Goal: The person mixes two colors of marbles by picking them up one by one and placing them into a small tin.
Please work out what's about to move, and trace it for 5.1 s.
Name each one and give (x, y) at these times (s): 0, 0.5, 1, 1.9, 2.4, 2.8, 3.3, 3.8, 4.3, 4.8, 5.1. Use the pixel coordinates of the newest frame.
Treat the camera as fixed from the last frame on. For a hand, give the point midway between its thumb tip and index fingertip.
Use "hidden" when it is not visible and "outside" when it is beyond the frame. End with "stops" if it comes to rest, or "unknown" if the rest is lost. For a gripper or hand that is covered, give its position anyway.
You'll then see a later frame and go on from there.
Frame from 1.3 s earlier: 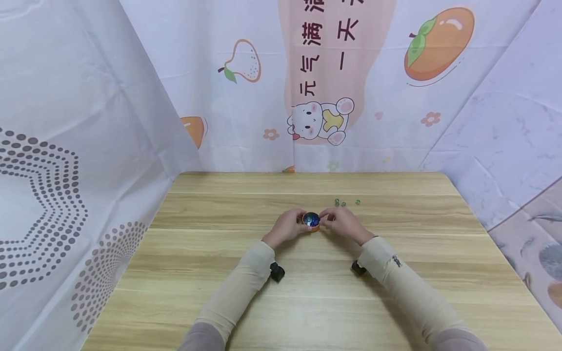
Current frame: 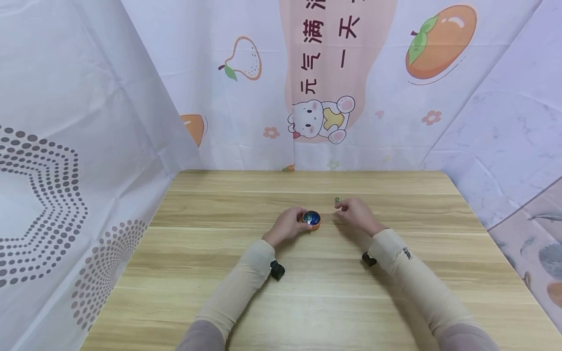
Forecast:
green glass marble: hidden (344, 207) (344, 209) (343, 208) (344, 209) (339, 210) (332, 210) (325, 212) (319, 212) (317, 217) (316, 217)
right hand: (335, 212) (345, 211) (345, 213) (344, 213) (344, 211) (338, 212) (331, 212) (324, 214) (318, 215) stops

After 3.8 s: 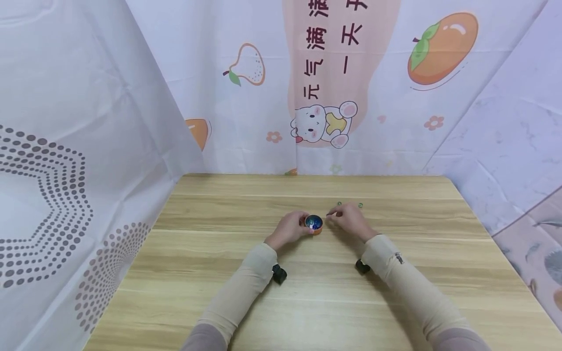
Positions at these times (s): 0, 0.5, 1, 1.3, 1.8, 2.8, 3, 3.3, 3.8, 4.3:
right hand: (327, 218) (320, 219) (319, 221) (319, 221) (319, 221) (319, 221) (319, 221) (319, 222) (327, 216) (346, 207)

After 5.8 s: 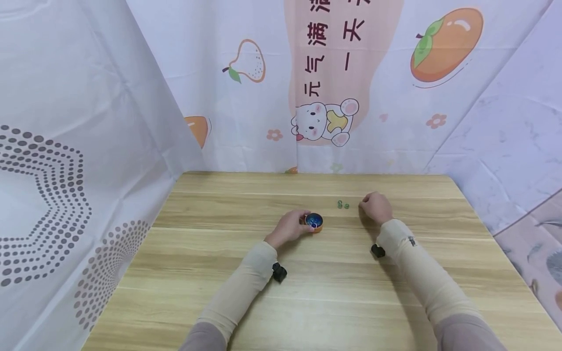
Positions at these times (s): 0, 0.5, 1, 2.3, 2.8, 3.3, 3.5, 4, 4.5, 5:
green glass marble: (360, 204) (358, 203) (352, 203) (332, 208) (326, 214) (323, 215) (322, 215) (320, 218) (320, 220) hidden
right hand: (363, 206) (360, 205) (354, 202) (332, 208) (325, 214) (321, 218) stops

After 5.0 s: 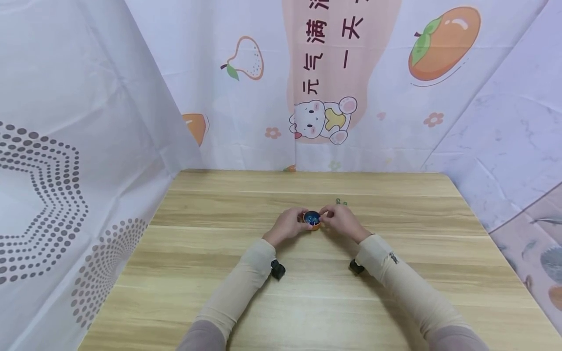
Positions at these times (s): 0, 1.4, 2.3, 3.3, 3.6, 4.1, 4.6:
green glass marble: (345, 203) hidden (345, 203) (344, 204) (342, 206) (337, 209) (330, 212)
right hand: (319, 218) (338, 203) (345, 205) (345, 208) (343, 209) (337, 210) (330, 212)

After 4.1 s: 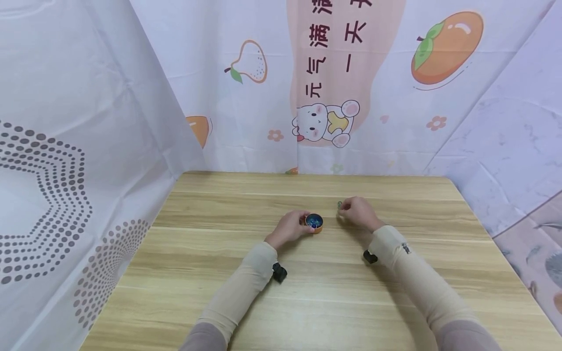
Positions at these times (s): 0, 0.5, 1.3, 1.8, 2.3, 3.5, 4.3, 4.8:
green glass marble: (339, 212) (333, 214) (326, 217) (323, 219) (321, 222) hidden hidden hidden
right hand: (339, 213) (332, 215) (325, 220) (321, 223) (321, 223) (342, 205) (341, 210) (341, 211)

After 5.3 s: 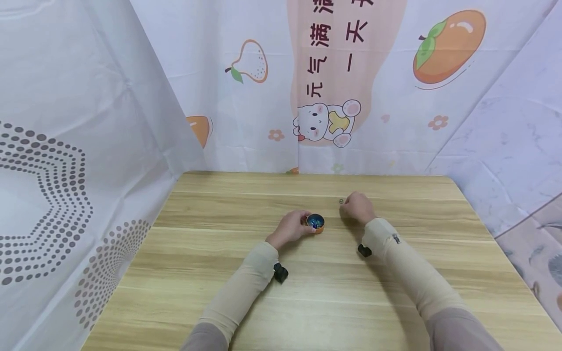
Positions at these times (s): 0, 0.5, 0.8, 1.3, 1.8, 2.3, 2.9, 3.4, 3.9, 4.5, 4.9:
green glass marble: (342, 207) (339, 208) (337, 209) (331, 212) (323, 215) (318, 221) hidden hidden hidden hidden hidden
right hand: (344, 212) (340, 210) (336, 211) (328, 214) (322, 217) (318, 224) (324, 215) (336, 206) (343, 201) (340, 198) (338, 200)

